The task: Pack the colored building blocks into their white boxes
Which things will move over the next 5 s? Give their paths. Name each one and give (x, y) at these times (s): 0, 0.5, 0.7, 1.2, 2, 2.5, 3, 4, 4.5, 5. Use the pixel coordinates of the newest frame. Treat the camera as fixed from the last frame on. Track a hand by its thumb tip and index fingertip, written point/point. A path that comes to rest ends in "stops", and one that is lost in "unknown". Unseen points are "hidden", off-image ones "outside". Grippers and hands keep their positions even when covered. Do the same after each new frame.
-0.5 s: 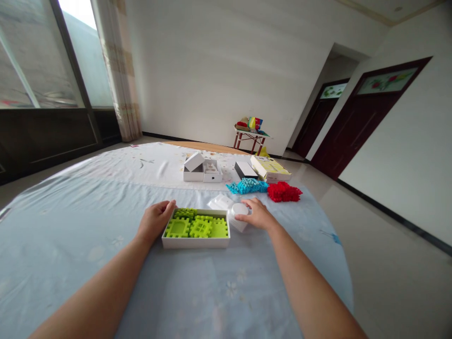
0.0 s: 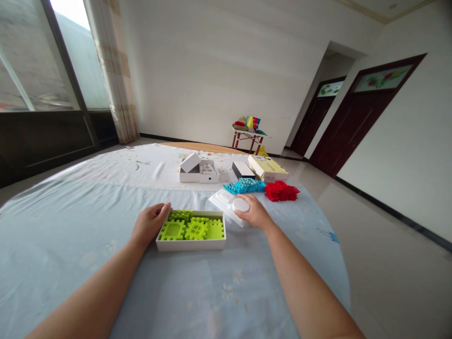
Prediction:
white box of green blocks: (191, 236) (191, 236) (191, 236) (191, 236) (190, 242) (196, 229) (205, 220) (226, 168) (217, 168) (224, 169)
white molded insert with round bump: (230, 206) (198, 213) (190, 222) (190, 226) (193, 223) (199, 213) (207, 205) (225, 162) (218, 162) (223, 162)
right hand: (236, 212)/(236, 196) (219, 221)/(213, 201) (210, 230)/(202, 209) (212, 233)/(201, 216) (221, 251)/(216, 203) (221, 241)/(220, 199) (231, 228)/(228, 192) (224, 170)/(237, 163) (221, 170)/(223, 163) (214, 177)/(212, 178)

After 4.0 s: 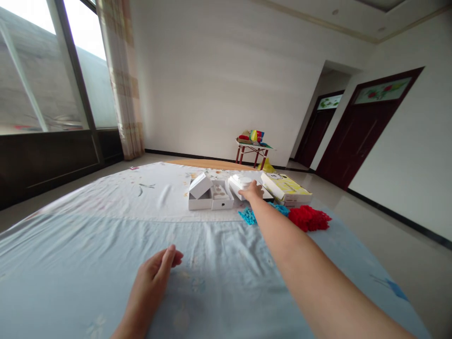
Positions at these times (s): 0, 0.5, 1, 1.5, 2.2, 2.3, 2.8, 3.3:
white phone box with logo: (221, 196) (221, 196) (221, 196) (215, 229) (205, 255) (204, 255) (222, 264) (226, 260)
white insert with cutouts: (220, 190) (220, 190) (220, 191) (216, 221) (204, 252) (204, 252) (216, 255) (221, 198)
left hand: (177, 248)/(182, 260) (178, 248)/(183, 259) (178, 248)/(182, 259) (177, 247)/(181, 255) (211, 273)/(185, 236) (213, 275)/(185, 234) (211, 287)/(189, 236) (210, 283)/(188, 234)
right hand: (240, 192)/(253, 184) (237, 192)/(238, 185) (230, 202)/(227, 202) (221, 247)/(217, 243) (221, 241)/(207, 235) (217, 246)/(205, 241) (232, 263)/(226, 247) (233, 216)/(234, 205)

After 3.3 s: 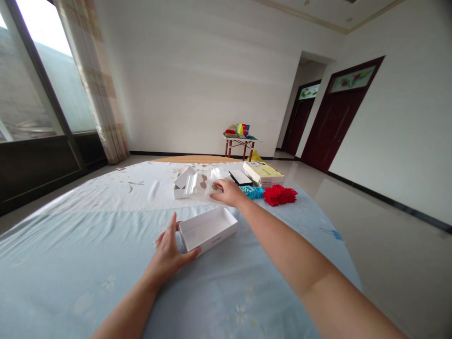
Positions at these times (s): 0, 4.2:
white phone box with logo: (208, 231) (195, 239)
white insert with cutouts: (201, 185) (186, 210)
pile of red building blocks: (280, 196) (253, 218)
left hand: (195, 247)/(175, 214) (251, 229)/(242, 222)
right hand: (211, 197)/(213, 189) (257, 212)/(259, 200)

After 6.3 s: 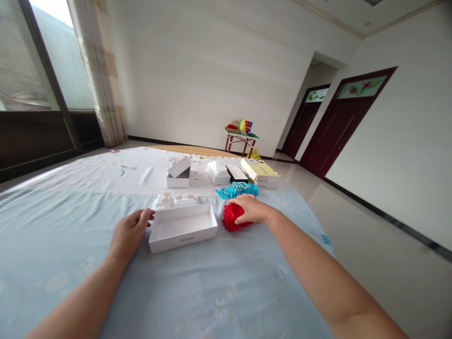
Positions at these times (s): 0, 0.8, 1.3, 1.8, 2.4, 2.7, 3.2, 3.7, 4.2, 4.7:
small stack of red blocks: (230, 216) (171, 222) (166, 232) stops
small stack of red blocks: hidden hidden hidden hidden hidden (230, 216) (230, 217) (198, 211) (166, 225) (164, 228)
right hand: (236, 224)/(227, 203) (173, 237)/(162, 220) (168, 235)/(162, 220) (170, 232)/(159, 226) (227, 215)/(223, 198) (234, 227)/(225, 203) (235, 225)/(226, 205) (203, 224)/(191, 200) (168, 241)/(158, 219) (161, 237)/(159, 214)

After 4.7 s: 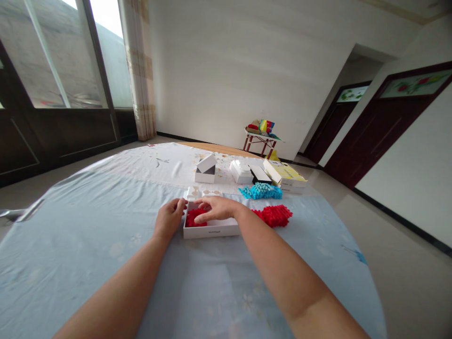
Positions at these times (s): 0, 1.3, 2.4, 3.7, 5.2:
small stack of red blocks: hidden (256, 217) (239, 204) (214, 219) (215, 222)
right hand: (195, 224)/(192, 204) (256, 229)/(248, 207) (237, 217)/(229, 192) (215, 221)/(209, 214) (250, 214)/(243, 193)

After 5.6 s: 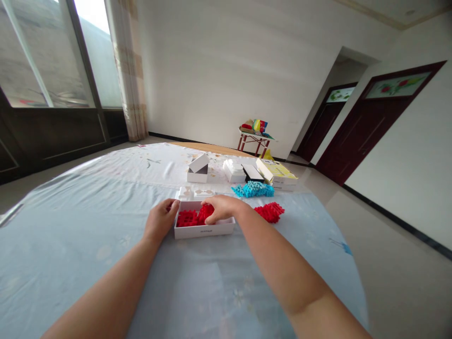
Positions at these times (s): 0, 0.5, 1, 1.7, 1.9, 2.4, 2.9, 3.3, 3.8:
right hand: (208, 224)/(200, 208) (208, 216)/(204, 209) (208, 220)/(205, 204) (213, 214)/(212, 208) (206, 202)/(206, 197) (196, 207)/(195, 203) (201, 218)/(198, 214) (204, 216)/(200, 206) (267, 218)/(260, 200)

